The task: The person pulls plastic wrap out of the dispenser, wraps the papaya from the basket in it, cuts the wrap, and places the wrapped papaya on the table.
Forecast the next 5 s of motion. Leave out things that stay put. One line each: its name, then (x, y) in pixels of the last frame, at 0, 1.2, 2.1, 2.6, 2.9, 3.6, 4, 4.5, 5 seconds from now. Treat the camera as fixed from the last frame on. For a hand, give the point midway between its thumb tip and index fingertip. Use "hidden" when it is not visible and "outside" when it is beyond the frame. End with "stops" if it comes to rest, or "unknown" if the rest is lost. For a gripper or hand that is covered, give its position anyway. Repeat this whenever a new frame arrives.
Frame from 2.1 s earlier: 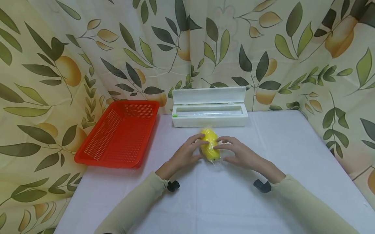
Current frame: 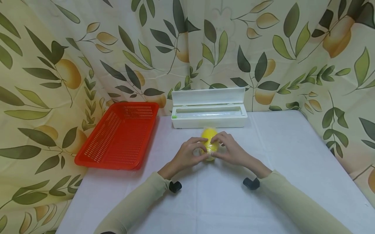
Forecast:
left hand: (214, 154) (214, 147) (215, 145) (214, 145) (212, 140) (209, 138) (207, 132) (211, 130) (205, 139)
right hand: (217, 149) (216, 146) (217, 146) (217, 146) (218, 142) (218, 142) (217, 144) (217, 149) (225, 145)

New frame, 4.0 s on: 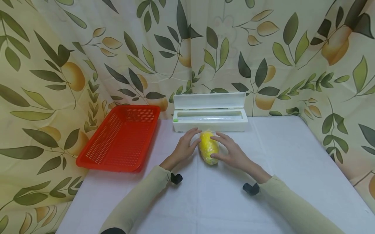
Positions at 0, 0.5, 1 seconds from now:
right hand: (217, 147) (218, 152) (226, 149)

